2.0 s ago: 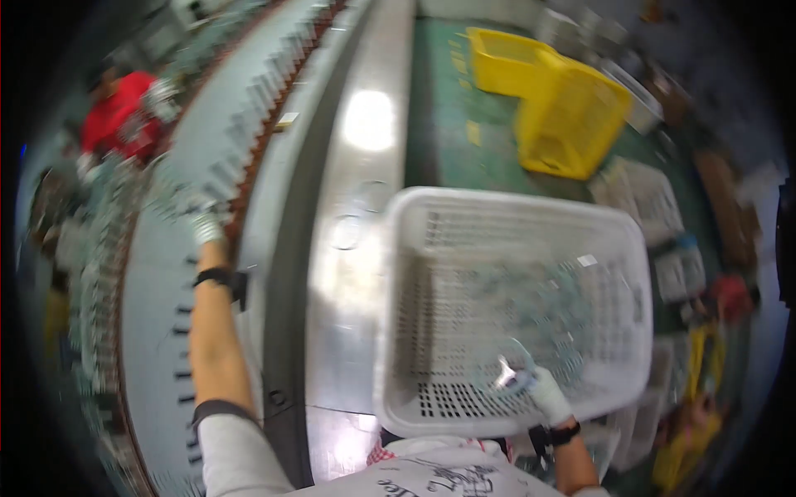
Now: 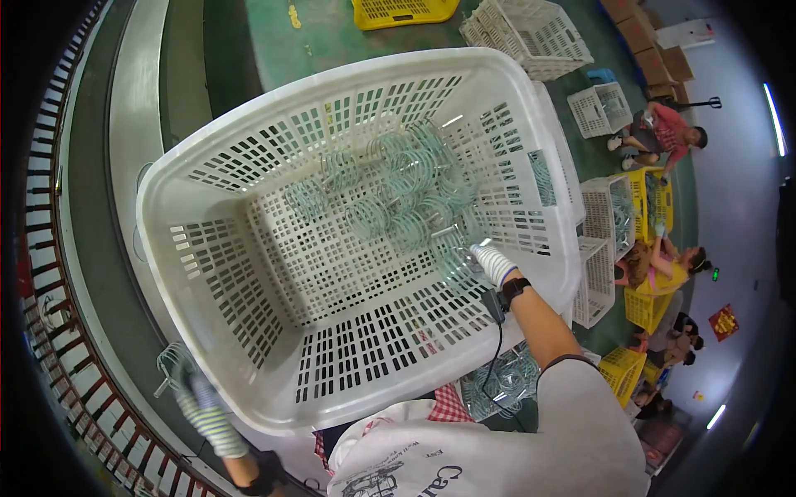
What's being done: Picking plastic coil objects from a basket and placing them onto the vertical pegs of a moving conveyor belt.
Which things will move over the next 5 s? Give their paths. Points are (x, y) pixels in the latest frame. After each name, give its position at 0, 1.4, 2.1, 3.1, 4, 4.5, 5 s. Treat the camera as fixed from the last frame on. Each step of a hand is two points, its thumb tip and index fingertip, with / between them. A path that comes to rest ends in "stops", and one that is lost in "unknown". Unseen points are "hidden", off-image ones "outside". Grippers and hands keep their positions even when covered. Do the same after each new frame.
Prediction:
pale green spiral coil: hidden hidden (180, 384) outside outside outside outside
pale green spiral coil: hidden hidden (448, 170) (363, 239) (200, 436) (223, 390) (70, 375)
left hand: (192, 382)/(178, 368) (339, 325)/(337, 315) (275, 399)/(282, 374) (197, 467)/(191, 467) (211, 495)/(206, 495) (238, 445)/(226, 428) (91, 370)/(90, 361)
right hand: (471, 247)/(469, 253) (350, 351)/(348, 345) (456, 163)/(450, 156) (401, 215)/(399, 191) (213, 416)/(217, 400) (216, 481)/(217, 463) (270, 420)/(262, 393)

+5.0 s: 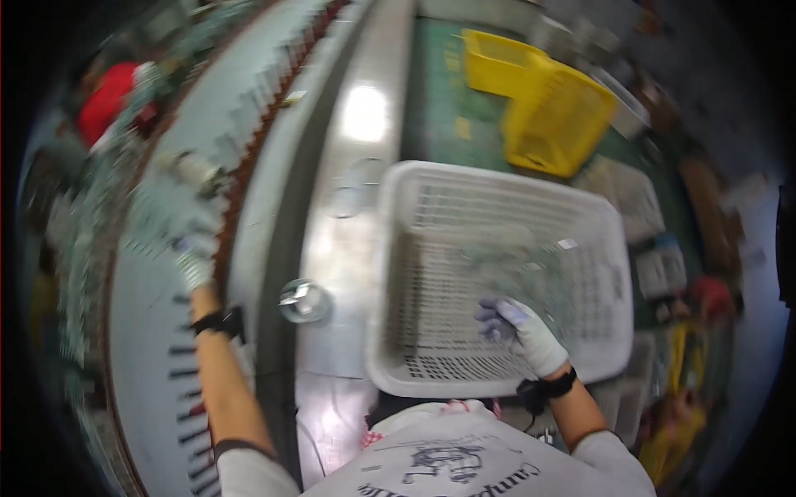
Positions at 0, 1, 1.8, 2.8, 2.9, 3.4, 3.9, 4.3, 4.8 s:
pale green spiral coil: (155, 221) hidden hidden outside outside outside outside outside hidden
pale green spiral coil: (461, 251) (461, 251) (461, 251) (413, 263) (451, 255) (207, 328) (123, 317) (142, 402) (156, 494)
pale green spiral coil: hidden hidden (496, 279) (463, 246) (490, 242) (469, 251) (445, 293) (391, 340) (284, 425)
left hand: (190, 242)/(194, 236) (407, 289)/(396, 277) (452, 301)/(450, 305) (465, 278)/(462, 276) (474, 285)/(469, 284) (289, 320)/(287, 304) (169, 307)/(159, 304) (180, 379)/(166, 377) (330, 432)/(316, 400)
right hand: (509, 304)/(489, 302) (480, 253)/(479, 254) (504, 254)/(500, 252) (488, 250)/(488, 255) (497, 249)/(495, 252) (490, 261)/(485, 258) (473, 300)/(469, 294) (437, 325)/(429, 317) (343, 450)/(332, 444)

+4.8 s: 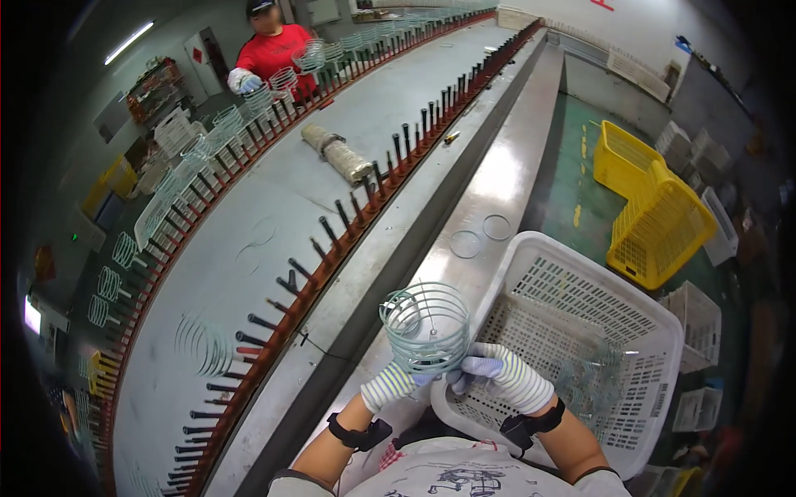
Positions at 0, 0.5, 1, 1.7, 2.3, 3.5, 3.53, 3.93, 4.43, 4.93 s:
pale green spiral coil: (427, 327) (291, 168) (257, 153) hidden hidden (144, 383) (144, 383) (144, 383) hidden hidden
pale green spiral coil: hidden hidden (595, 380) (545, 391) (522, 374) (478, 316) (470, 313) (308, 224) (254, 202) (161, 327)
pale green spiral coil: hidden hidden hidden hidden (606, 385) (558, 369) (557, 368) (555, 377) (569, 383) (587, 374)
left hand: (440, 371)/(441, 338) (334, 185)/(331, 177) (309, 198)/(294, 198) (493, 349)/(475, 335) (525, 394)/(529, 385) (508, 353)/(512, 361) (500, 349)/(508, 358) (345, 241)/(345, 237) (306, 241)/(302, 235) (474, 399)/(479, 380)
right hand: (472, 359)/(457, 362) (584, 412)/(565, 402) (657, 404)/(647, 398) (550, 398)/(546, 402) (566, 383)/(560, 382) (565, 376)/(562, 374) (565, 376)/(562, 374) (573, 387)/(567, 382) (567, 407)/(556, 403) (562, 395)/(544, 392)

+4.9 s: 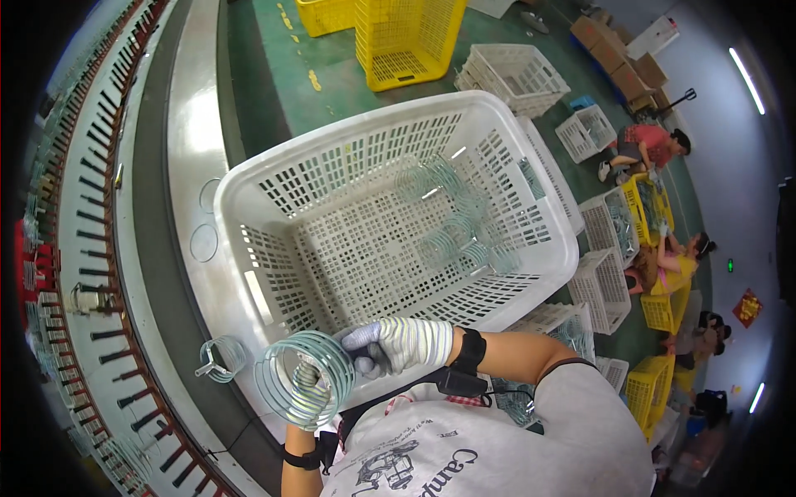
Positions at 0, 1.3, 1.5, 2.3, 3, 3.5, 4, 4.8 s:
pale green spiral coil: (305, 376) (142, 354) (82, 354) (84, 389) (129, 470) hidden hidden hidden
pale green spiral coil: (438, 246) (404, 260) (390, 254) (289, 313) (230, 384) (252, 304) (281, 282) (252, 356)
pale green spiral coil: hidden hidden hidden hidden hidden hidden (446, 175) (435, 196)
left hand: (318, 368)/(309, 345) (226, 344)/(219, 330) (123, 333)/(114, 321) (119, 363)/(116, 365) (304, 352)/(300, 331) (297, 350)/(300, 352) (322, 370)/(327, 364) (329, 397)/(322, 377)
right hand: (349, 341)/(334, 348) (419, 258)/(416, 255) (409, 258)/(406, 254) (334, 295)/(330, 292) (287, 350)/(281, 357) (408, 215)/(403, 215) (459, 160)/(458, 153) (452, 213)/(447, 204)

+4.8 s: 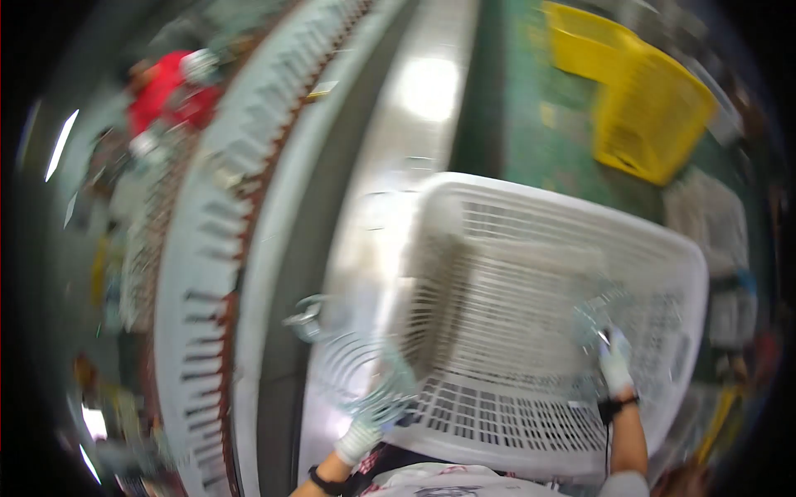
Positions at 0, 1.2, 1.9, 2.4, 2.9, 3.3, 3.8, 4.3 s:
pale green spiral coil: (367, 376) (153, 285) (146, 354) (141, 393) stops
pale green spiral coil: (603, 317) (445, 377) (319, 375) (306, 386) (302, 383) (309, 352) (328, 306) (351, 242)
left hand: (391, 422)/(400, 403) (229, 258)/(233, 253) (203, 319)/(199, 318) (222, 357)/(218, 352) (276, 431)/(280, 393) (274, 393)/(286, 339) (282, 325)/(298, 282) (318, 284)/(338, 231)
right hand: (604, 341)/(606, 329) (451, 404)/(456, 387) (334, 418)/(338, 405) (327, 430)/(322, 425) (339, 423)/(348, 402) (347, 398)/(355, 378) (364, 355)/(376, 337) (391, 289)/(402, 278)

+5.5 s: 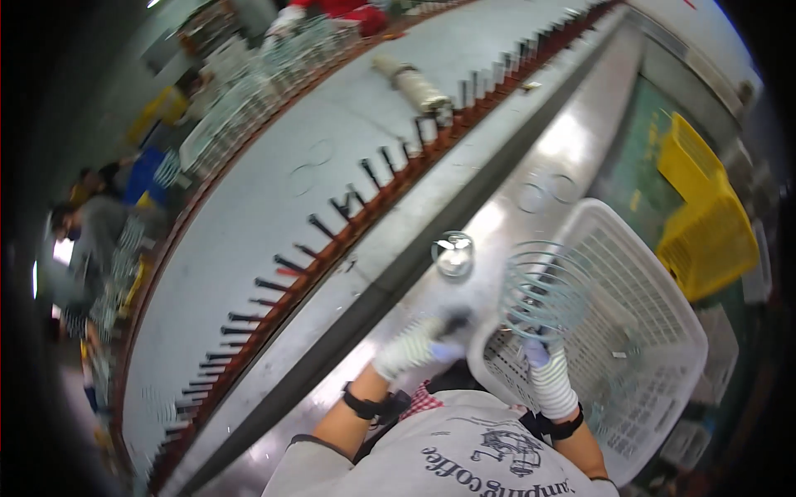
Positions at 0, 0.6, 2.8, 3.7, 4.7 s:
pale green spiral coil: (453, 255) (453, 255) (307, 156) hidden hidden
pale green spiral coil: (545, 288) (262, 290) hidden hidden hidden
pale green spiral coil: hidden hidden hidden (644, 333) (623, 310)
left hand: (463, 346)/(466, 303) (315, 264)/(305, 256) (344, 187)/(339, 174) (443, 210)/(430, 207) (596, 306)/(603, 293)
right hand: (525, 336)/(519, 322) (505, 272)/(494, 263) (607, 269)/(604, 269) (645, 338)/(646, 348) (648, 315)/(641, 325)

